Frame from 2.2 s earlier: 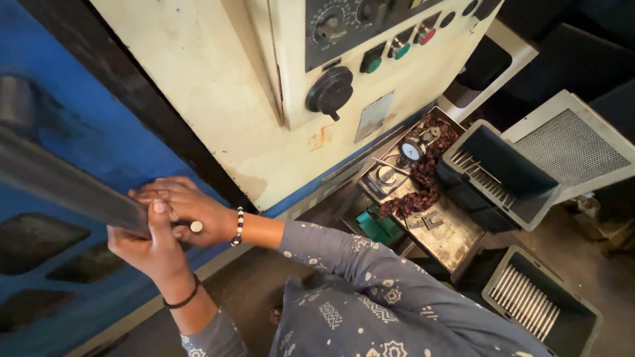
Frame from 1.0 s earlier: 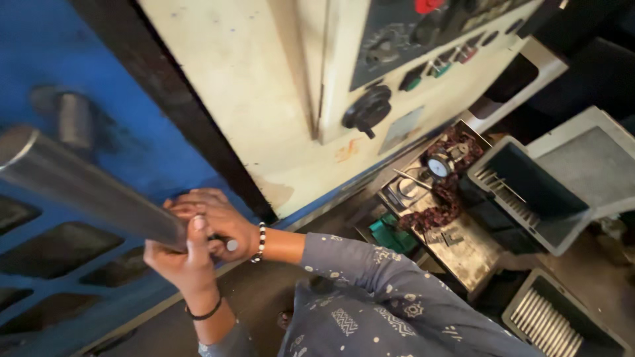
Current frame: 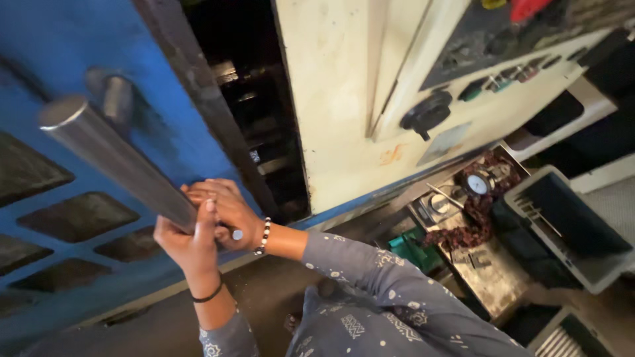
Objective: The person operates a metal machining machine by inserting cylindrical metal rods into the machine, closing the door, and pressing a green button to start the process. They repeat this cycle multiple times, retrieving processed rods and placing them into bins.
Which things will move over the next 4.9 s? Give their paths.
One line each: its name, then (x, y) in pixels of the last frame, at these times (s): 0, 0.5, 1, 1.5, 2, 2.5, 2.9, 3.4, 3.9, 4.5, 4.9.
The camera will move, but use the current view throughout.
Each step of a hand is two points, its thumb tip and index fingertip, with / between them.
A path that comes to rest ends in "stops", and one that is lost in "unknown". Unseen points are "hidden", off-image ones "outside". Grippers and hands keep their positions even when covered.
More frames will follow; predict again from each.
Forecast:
blue sliding machine door with steel handle: (99, 178) (116, 177) (90, 170) (89, 182) (85, 192) (102, 220) (120, 206) (97, 210) (85, 212) (110, 215) (108, 217)
cylindrical metal rod: (237, 235) (226, 233) (280, 219) (310, 223) (332, 222) (297, 176) (242, 122) (249, 109) (234, 113) (245, 114) (246, 112)
left hand: (204, 203)/(194, 198) (198, 194)/(185, 191) (219, 199)/(187, 199) (221, 199)/(198, 202) (208, 202)/(192, 203) (189, 200)/(160, 211) (177, 214)/(167, 224) (161, 235)/(156, 245) (159, 239)/(162, 248) (156, 238)/(159, 241) (158, 247)/(155, 246)
right hand: (213, 234)/(188, 197) (202, 220)/(186, 192) (257, 213)/(240, 199) (288, 211)/(290, 215) (315, 202)/(317, 210) (291, 137)/(282, 152) (234, 76)/(220, 93) (256, 65)/(245, 88) (222, 75)/(219, 88) (234, 119)/(244, 87) (227, 122)/(235, 80)

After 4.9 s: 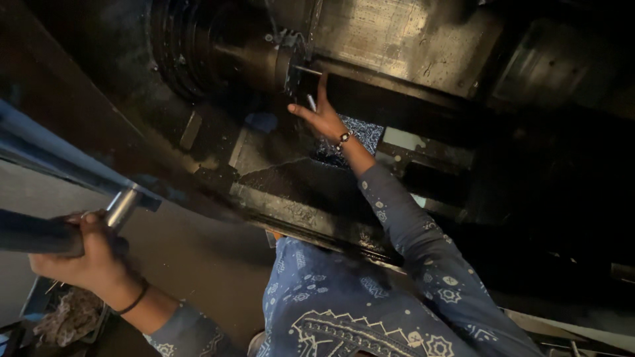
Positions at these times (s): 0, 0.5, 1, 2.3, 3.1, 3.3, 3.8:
blue sliding machine door with steel handle: (55, 159) (47, 153) (33, 138) outside outside outside outside
cylindrical metal rod: (313, 104) (312, 104) (309, 104) (300, 101) outside hidden hidden
thin cylindrical metal rod: (309, 70) (311, 71) (308, 73) (288, 61) hidden hidden hidden
left hand: (90, 219)/(84, 219) (87, 216)/(81, 220) (93, 216)/(74, 223) (97, 232)/(68, 235) outside outside outside
right hand: (283, 105)/(328, 59) (288, 109)/(331, 65) (282, 106)/(327, 67) (283, 105)/(294, 94) outside/(218, 339) (153, 351)/(178, 326) outside/(123, 340)

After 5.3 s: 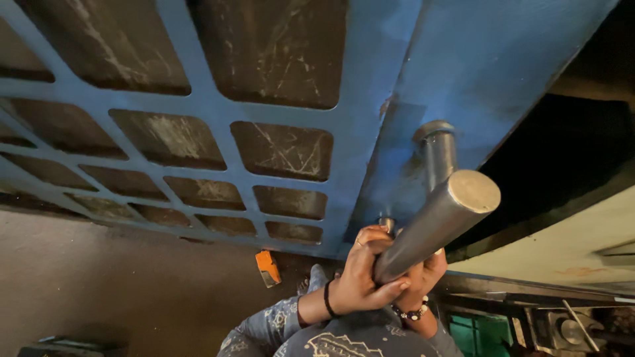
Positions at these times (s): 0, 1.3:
blue sliding machine door with steel handle: (313, 134) (334, 135)
cylindrical metal rod: (437, 252) (457, 266)
left hand: (412, 292)/(399, 252) (432, 296)/(419, 256)
right hand: (417, 251)/(412, 240) (409, 254)/(426, 247)

